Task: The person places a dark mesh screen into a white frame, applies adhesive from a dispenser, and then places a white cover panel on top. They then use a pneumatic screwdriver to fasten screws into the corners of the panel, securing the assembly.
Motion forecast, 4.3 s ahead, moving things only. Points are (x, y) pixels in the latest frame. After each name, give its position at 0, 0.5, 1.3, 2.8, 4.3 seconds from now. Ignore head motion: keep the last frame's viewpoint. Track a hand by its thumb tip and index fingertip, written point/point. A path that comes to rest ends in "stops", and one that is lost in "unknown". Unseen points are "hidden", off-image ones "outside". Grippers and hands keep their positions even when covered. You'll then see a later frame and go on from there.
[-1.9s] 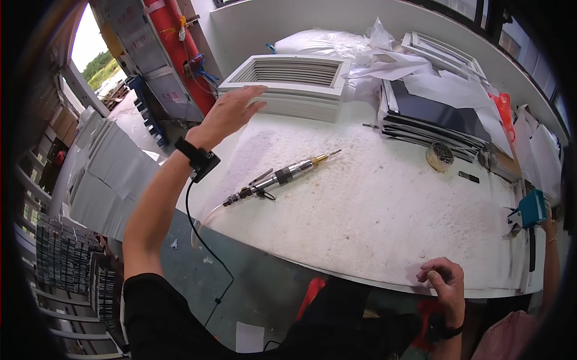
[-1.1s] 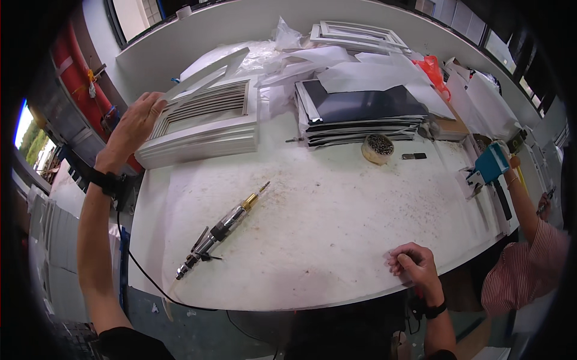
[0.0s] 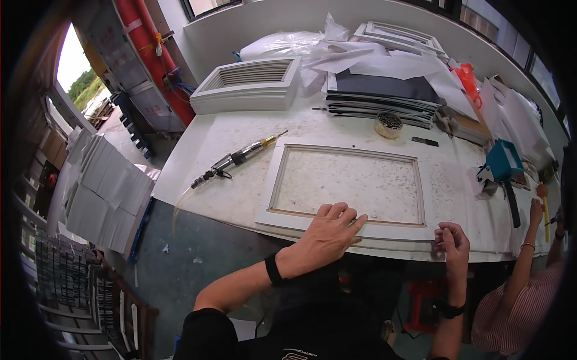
white rectangular frame: (347, 187) (348, 187) (346, 177) (346, 177) (332, 189)
dark rectangular panel: (383, 87) (383, 87) (383, 87) (408, 55) (337, 173)
silver pneumatic screwdriver: (239, 157) (249, 148) hidden hidden (240, 148)
left hand: (358, 241)/(367, 217) (246, 159)/(244, 149) (340, 102)/(335, 86) (346, 54)/(356, 47) (254, 181)/(256, 169)
right hand: (447, 229)/(442, 226) (418, 250)/(425, 225) (458, 125)/(458, 124) (463, 55)/(459, 65) (415, 173)/(410, 172)

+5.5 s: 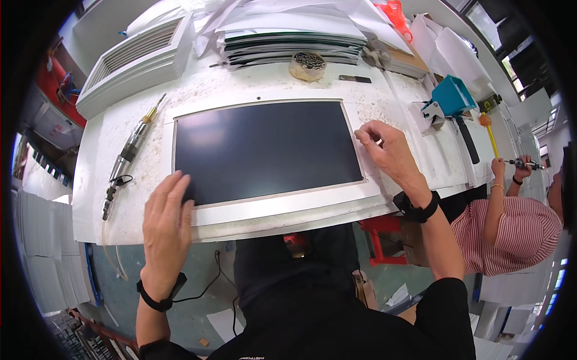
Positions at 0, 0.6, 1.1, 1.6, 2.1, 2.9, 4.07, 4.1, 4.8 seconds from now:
teal glue roller dispenser: (452, 96) (452, 96) (446, 99) (454, 95) (433, 71) (374, 85) (193, 87) (191, 86) (387, 122)
left hand: (184, 204)/(184, 177) (319, 160)/(321, 111) (414, 136)/(403, 100) (424, 134)/(409, 111) (360, 218)/(363, 184) (177, 199)/(175, 180) (191, 203)/(191, 187) (191, 202)/(191, 186) (179, 200)/(182, 181)
right hand: (359, 135)/(362, 137) (364, 188)/(364, 166) (453, 130)/(463, 135) (461, 122)/(464, 128) (440, 105)/(443, 93) (390, 104)/(394, 98) (218, 109)/(221, 97) (213, 108)/(217, 97) (409, 145)/(412, 133)

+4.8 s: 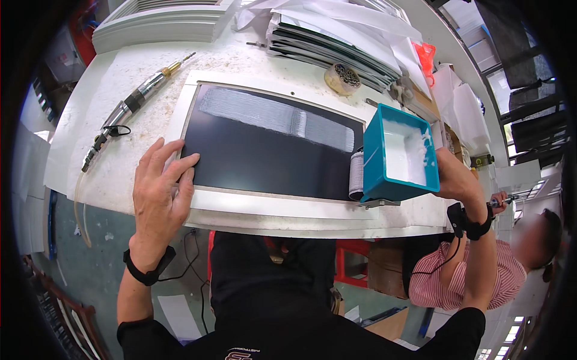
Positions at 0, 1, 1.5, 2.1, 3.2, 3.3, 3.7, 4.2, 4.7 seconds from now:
teal glue roller dispenser: (399, 155) (224, 76) (347, 105) (475, 115) (457, 149) (454, 148) (465, 141) stops
left hand: (180, 173)/(190, 152) (163, 177)/(160, 146) (175, 184)/(177, 148) (162, 183)/(169, 148) (159, 183)/(165, 152) (158, 183)/(164, 153) (153, 185)/(158, 157) (162, 194)/(167, 169) (163, 191)/(166, 167)
right hand: (416, 180)/(421, 171) (256, 117)/(260, 103) (359, 141)/(359, 130) (466, 148)/(465, 153) (448, 170)/(451, 170) (443, 171)/(449, 171) (440, 127)/(440, 130) (408, 104)/(414, 106) (404, 105)/(418, 106)

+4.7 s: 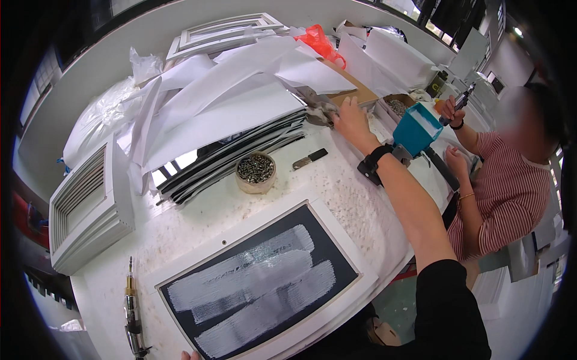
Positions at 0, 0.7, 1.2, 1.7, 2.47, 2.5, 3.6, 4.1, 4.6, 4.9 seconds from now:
white cover panel with brown underside: (353, 92) (353, 92) (334, 94) (329, 95) (329, 98) (325, 97) (318, 96) (319, 88) (326, 96) (327, 95)
right hand: (333, 115)/(346, 104) (310, 104)/(322, 94) (326, 106)/(332, 105) (347, 90)/(353, 92) (354, 91)/(356, 93) (352, 90)/(353, 93) (351, 93)/(347, 100) (351, 72)/(346, 77) (356, 77)/(355, 87) (363, 79)/(362, 86)

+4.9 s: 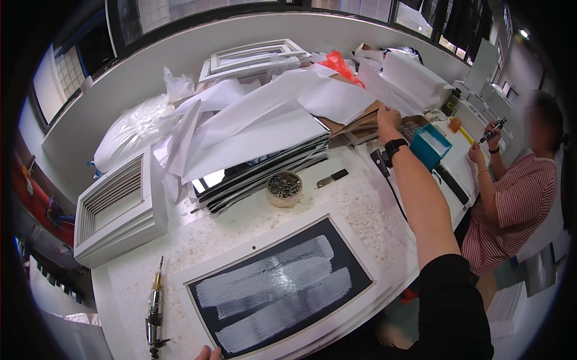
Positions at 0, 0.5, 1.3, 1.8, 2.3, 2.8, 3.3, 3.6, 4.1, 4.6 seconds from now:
white cover panel with brown underside: (350, 120) (374, 52) outside outside outside (301, 344) (300, 264) (300, 258) (298, 251) (297, 252)
left hand: outside/(215, 349) outside/(218, 349) outside outside outside outside/(233, 353) (202, 353)/(192, 341) (222, 354)/(212, 345) stops
right hand: (382, 103)/(382, 110) (425, 30)/(426, 35) unknown

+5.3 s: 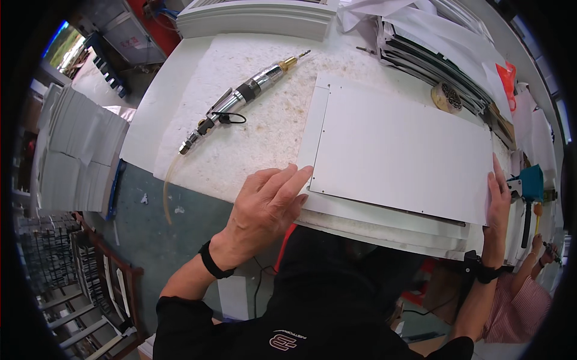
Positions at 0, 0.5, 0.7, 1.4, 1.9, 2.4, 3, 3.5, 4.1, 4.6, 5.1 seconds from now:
white cover panel with brown underside: (408, 153) (407, 156) (408, 156) (405, 159) (407, 163) (418, 173) (425, 171) (433, 175) (416, 168) (411, 164) (396, 159)
left hand: (297, 198)/(310, 171) (295, 207)/(316, 186) (307, 193)/(332, 157) (312, 184)/(342, 111) (298, 191)/(341, 120) (287, 190)/(334, 118) (444, 185)/(461, 147) (440, 184)/(461, 148) (428, 192)/(447, 148) (377, 208)/(395, 144) (364, 203)/(383, 145)
right hand: (492, 174)/(492, 156) (490, 177)/(490, 160) (488, 177)/(489, 160) (483, 180)/(484, 162) (469, 182)/(473, 163) (455, 187)/(463, 167) (453, 192)/(463, 169) (454, 226)/(468, 183) (453, 227)/(465, 180) (448, 219)/(462, 174) (400, 204)/(414, 148)

